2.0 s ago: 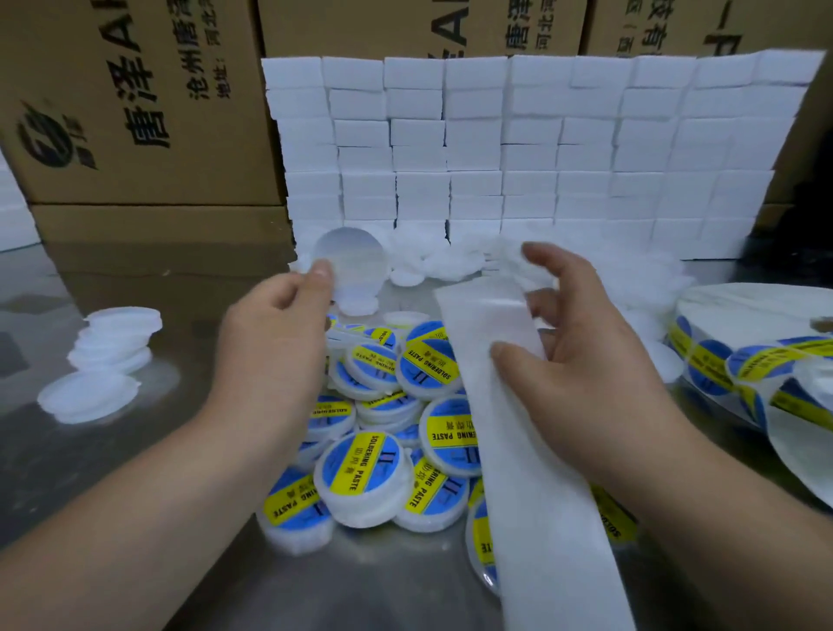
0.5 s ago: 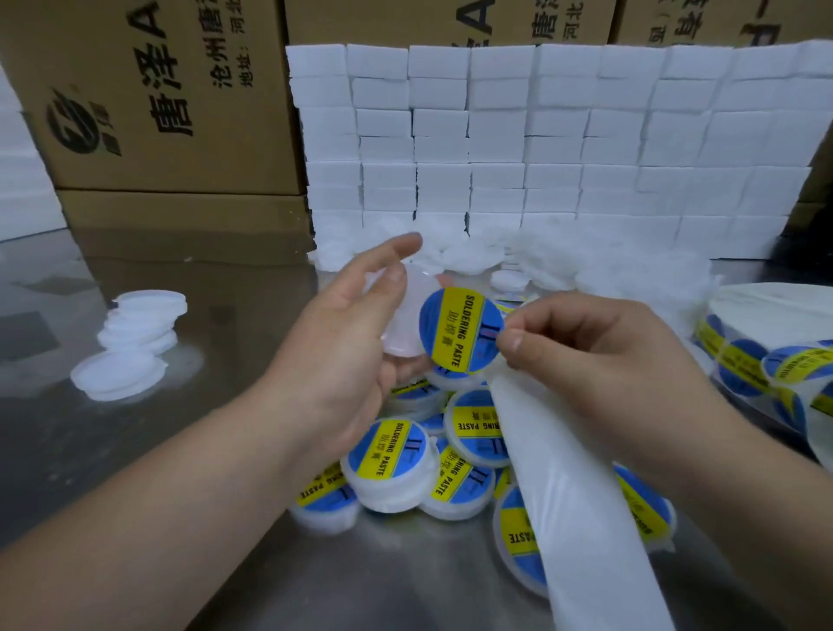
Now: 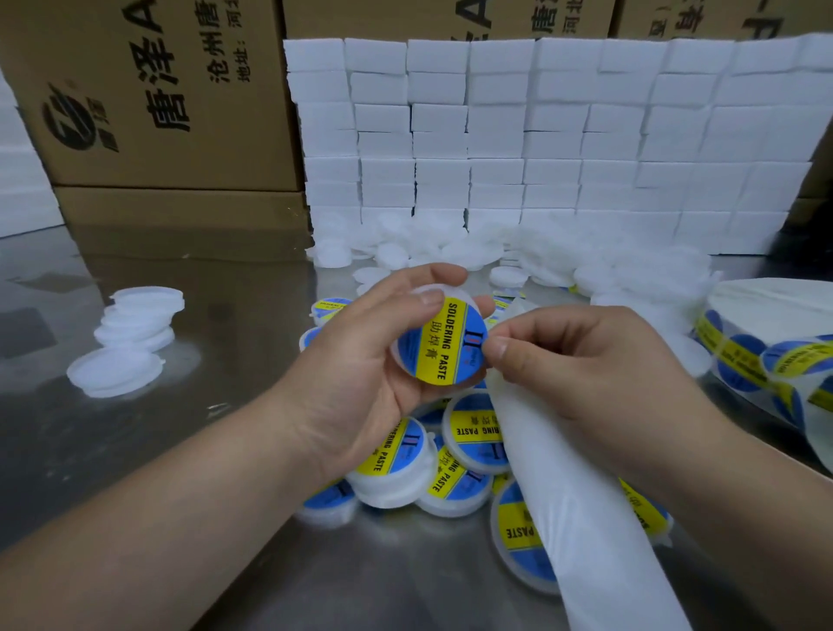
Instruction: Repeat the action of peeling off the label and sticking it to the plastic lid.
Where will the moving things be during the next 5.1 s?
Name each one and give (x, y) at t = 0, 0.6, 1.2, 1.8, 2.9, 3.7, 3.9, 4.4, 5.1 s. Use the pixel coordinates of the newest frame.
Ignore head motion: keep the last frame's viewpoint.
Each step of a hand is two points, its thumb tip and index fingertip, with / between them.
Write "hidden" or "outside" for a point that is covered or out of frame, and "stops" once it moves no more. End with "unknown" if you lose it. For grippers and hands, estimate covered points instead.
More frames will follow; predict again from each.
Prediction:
white label backing strip: (586, 501) (587, 501) (576, 485) (561, 500) (584, 475) (471, 480) (422, 449) (473, 444) (557, 452)
round plastic lid: (435, 334) (441, 339) (428, 316) (439, 355) (464, 421) hidden hidden hidden hidden
blue and yellow round label: (441, 340) (447, 342) (428, 316) (439, 353) (464, 419) hidden hidden hidden hidden
blue and yellow round label: hidden hidden hidden hidden hidden (431, 312) (417, 303) (464, 335) (524, 297)
labelled plastic lid: (388, 450) (388, 450) (388, 450) (388, 450) (402, 571) (404, 558) stops
left hand: (448, 304)/(480, 282) (489, 330)/(493, 288) (439, 278)/(445, 265) (456, 300)/(457, 320) (479, 577)/(502, 424) (442, 301)/(453, 285) (425, 303)/(427, 256) (476, 352)/(460, 260) (361, 248)/(389, 237)
right hand: (479, 341)/(459, 342) (480, 336)/(464, 336) (501, 307)/(507, 343) (478, 322)/(481, 388) (522, 299)/(512, 285) (472, 478)/(425, 466) (572, 300)/(514, 307) (460, 382)/(433, 328) (528, 334)/(501, 284)

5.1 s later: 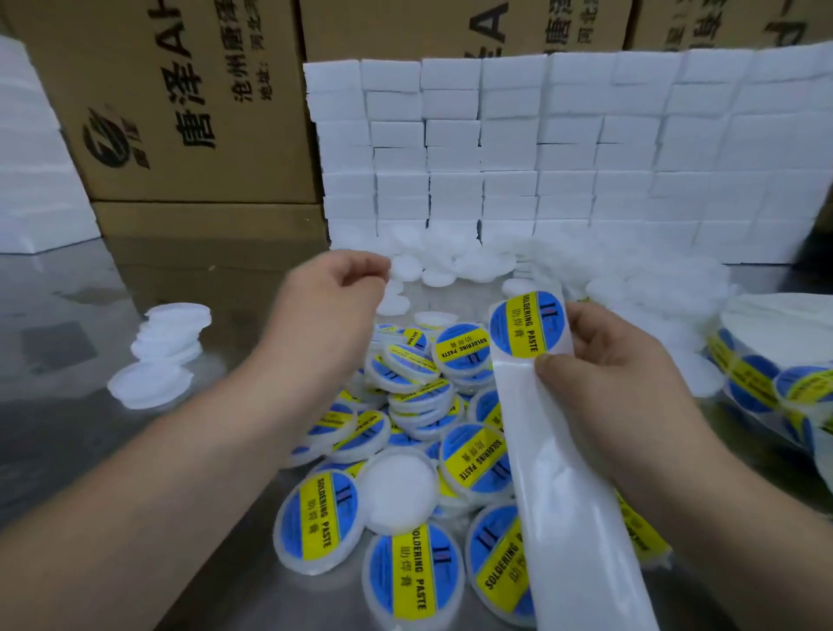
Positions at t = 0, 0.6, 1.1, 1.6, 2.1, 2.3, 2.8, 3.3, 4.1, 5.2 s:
white label backing strip: (557, 475) (544, 430) (558, 468) (540, 500) (538, 506) (545, 502) (549, 486) (564, 506) (564, 502) (559, 525)
round plastic lid: hidden hidden (392, 240) (447, 362) (424, 370) (425, 371) (335, 304) (373, 327) (386, 324) (442, 368)
blue and yellow round label: (527, 324) (527, 318) (519, 319) (486, 344) (469, 356) (468, 356) (395, 281) (467, 344) (494, 312) (450, 371)
left hand: (374, 274)/(399, 266) (405, 325)/(384, 320) (405, 236)/(411, 208) (507, 365)/(516, 340) (483, 371)/(488, 353) (480, 371)/(486, 346) (356, 268)/(371, 312) (444, 326)/(415, 311) (378, 264)/(410, 258) (469, 357)/(490, 321)
right hand: (531, 359)/(504, 313) (530, 357)/(511, 288) (521, 348)/(503, 317) (480, 372)/(468, 369) (480, 368)/(457, 379) (483, 372)/(456, 381) (519, 347)/(534, 264) (525, 336)/(490, 357) (510, 326)/(504, 349) (485, 377)/(463, 378)

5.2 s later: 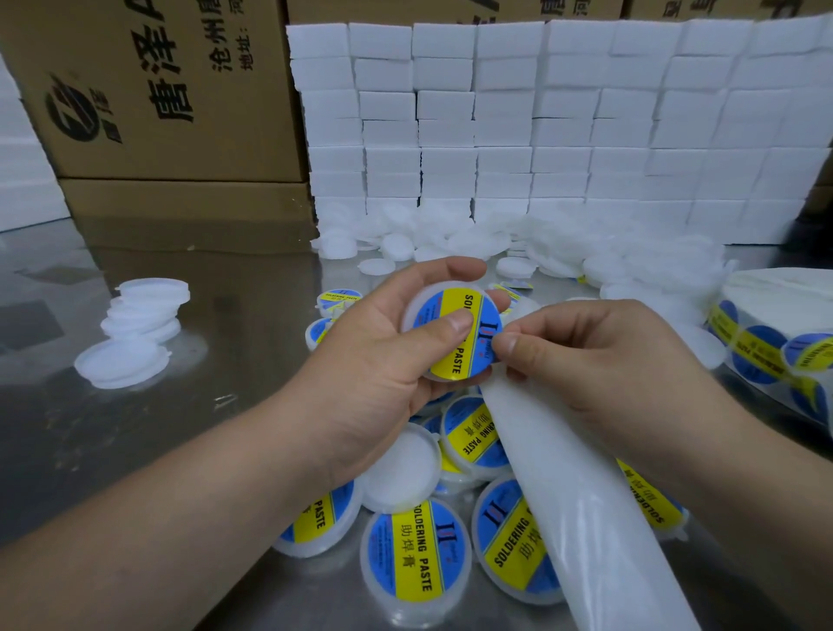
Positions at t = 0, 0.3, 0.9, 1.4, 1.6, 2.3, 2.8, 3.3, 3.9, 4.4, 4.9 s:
white label backing strip: (579, 494) (582, 495) (580, 503) (565, 506) (563, 508) (530, 470) (485, 432) (567, 443) (542, 378) (537, 370) (557, 424)
round plastic lid: (448, 329) (448, 330) (454, 363) (469, 394) (467, 394) hidden hidden hidden hidden hidden hidden
blue and yellow round label: (456, 333) (453, 333) (456, 363) (470, 394) (468, 394) hidden hidden hidden hidden hidden hidden
blue and yellow round label: hidden hidden hidden hidden hidden hidden (465, 249) (537, 261) (532, 270) (525, 270) (522, 277)
left hand: (477, 317)/(502, 275) (474, 309)/(507, 280) (469, 291)/(501, 298) (504, 320)/(523, 326) (497, 315)/(521, 337) (457, 286)/(495, 290) (448, 288)/(462, 254) (471, 285)/(486, 234) (404, 260)/(386, 228) (397, 228)/(393, 219) (452, 153)/(460, 183)
right hand: (495, 338)/(470, 341) (491, 337)/(467, 339) (465, 367)/(472, 366) (473, 351)/(496, 389) (470, 334)/(498, 390) (503, 355)/(467, 327) (602, 259)/(541, 269) (540, 313)/(514, 280) (528, 322)/(505, 285) (526, 324)/(502, 278) (533, 318)/(516, 298)

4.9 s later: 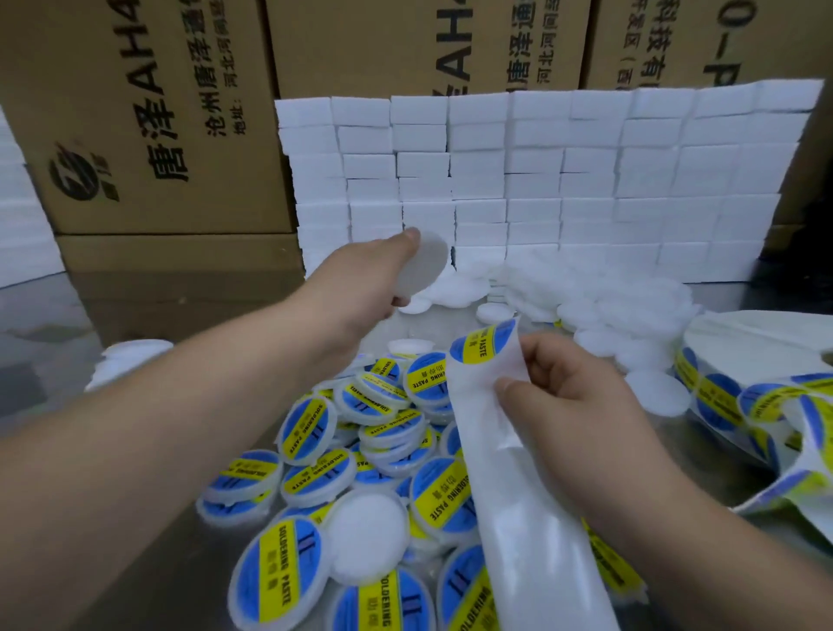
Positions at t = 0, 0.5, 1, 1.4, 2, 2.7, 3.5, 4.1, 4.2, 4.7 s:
white label backing strip: (518, 488) (523, 523) (519, 535) (528, 527) (535, 546) (571, 534) (528, 569) (535, 568) (533, 570) (553, 561)
round plastic lid: (419, 263) (420, 397) (407, 426) (338, 361) (339, 372) (338, 354) (390, 416) (395, 418) (394, 419) (358, 369)
blue and yellow round label: (482, 343) (468, 373) (437, 398) (401, 340) (419, 360) (488, 341) (393, 422) (398, 418) (397, 420) (358, 369)
left hand: (416, 228)/(425, 253) (465, 389)/(483, 335) (470, 436)/(462, 404) (366, 318)/(383, 337) (388, 343)/(378, 349) (379, 347)/(376, 332) (390, 345)/(444, 341) (445, 395)/(453, 345) (437, 394)/(454, 347) (383, 329)/(388, 297)
right hand: (494, 381)/(475, 364) (467, 386)/(446, 383) (456, 405)/(428, 418) (467, 392)/(431, 385) (476, 392)/(449, 409) (509, 326)/(502, 338) (442, 426)/(410, 425) (437, 421)/(416, 428) (445, 420)/(419, 432) (457, 389)/(457, 414)

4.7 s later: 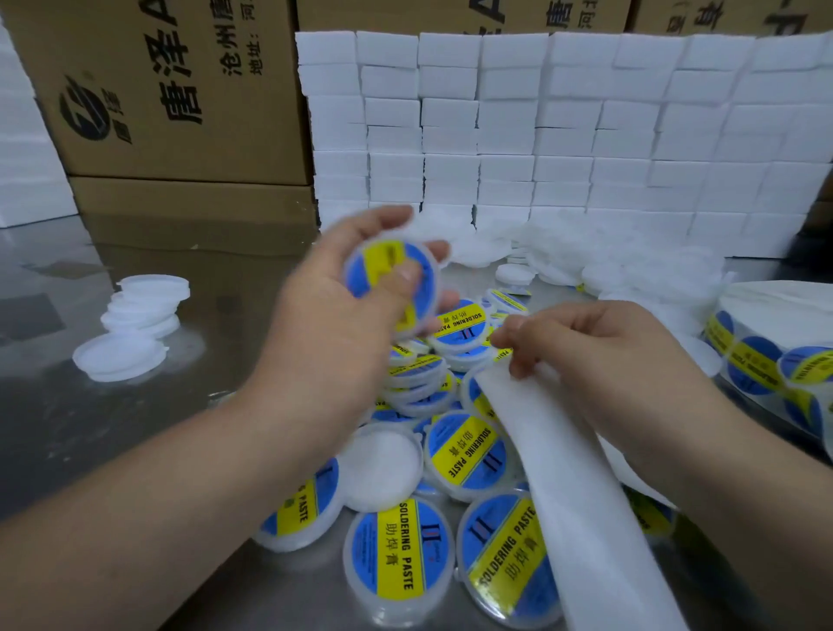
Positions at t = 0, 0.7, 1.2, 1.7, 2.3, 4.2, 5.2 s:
white label backing strip: (583, 494) (563, 508) (569, 497) (572, 473) (495, 435) (562, 387) (575, 479)
round plastic lid: (392, 284) (462, 363) (471, 329) (424, 390) stops
blue and yellow round label: (392, 284) (462, 363) (471, 328) (424, 389) stops
blue and yellow round label: hidden hidden hidden hidden hidden (587, 269) (494, 308)
left hand: (413, 255)/(424, 214) (475, 307)/(492, 339) (468, 292)/(499, 303) (422, 280)/(399, 241) (434, 262)/(467, 231) (517, 249)/(505, 249) (507, 333)/(489, 298)
right hand: (491, 319)/(485, 350) (471, 335)/(505, 365) (505, 284)/(512, 341) (508, 335)/(486, 256) (586, 258)/(520, 291) (571, 309)/(569, 243) (506, 326)/(475, 313)

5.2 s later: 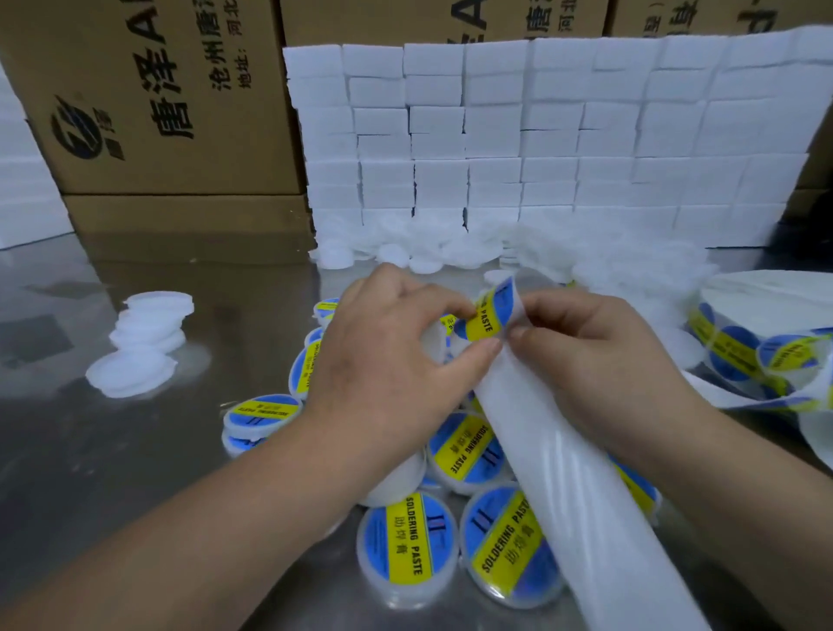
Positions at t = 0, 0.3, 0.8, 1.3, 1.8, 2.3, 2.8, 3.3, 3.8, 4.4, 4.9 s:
white label backing strip: (566, 468) (565, 475) (586, 477) (598, 480) (596, 485) (604, 493) (604, 498) (594, 506) (580, 509) (554, 489) (503, 462)
round plastic lid: (435, 341) (423, 343) (361, 298) (391, 314) (386, 285) (430, 319) (435, 322) (418, 300) (461, 343) (406, 344) hidden
blue and yellow round label: (485, 314) (471, 321) (438, 263) (490, 309) (476, 299) (440, 323) (441, 326) (419, 300) (461, 343) (406, 343) hidden
left hand: (499, 337)/(481, 304) (499, 328)/(471, 328) (412, 256)/(389, 305) (495, 332)/(402, 304) (389, 249)/(403, 202) (415, 280)/(459, 270) (455, 301)/(466, 266) (437, 261)/(445, 239) (470, 299)/(482, 302) (400, 293)/(383, 287) (442, 273)/(477, 266)
right hand: (498, 329)/(468, 320) (495, 330)/(472, 347) (548, 306)/(501, 269) (500, 283)/(501, 312) (494, 298)/(489, 318) (467, 340)/(444, 328) (474, 339)/(452, 334) (473, 329)/(465, 354) (467, 339)/(480, 357) (489, 320)/(473, 301) (484, 364)/(461, 298)

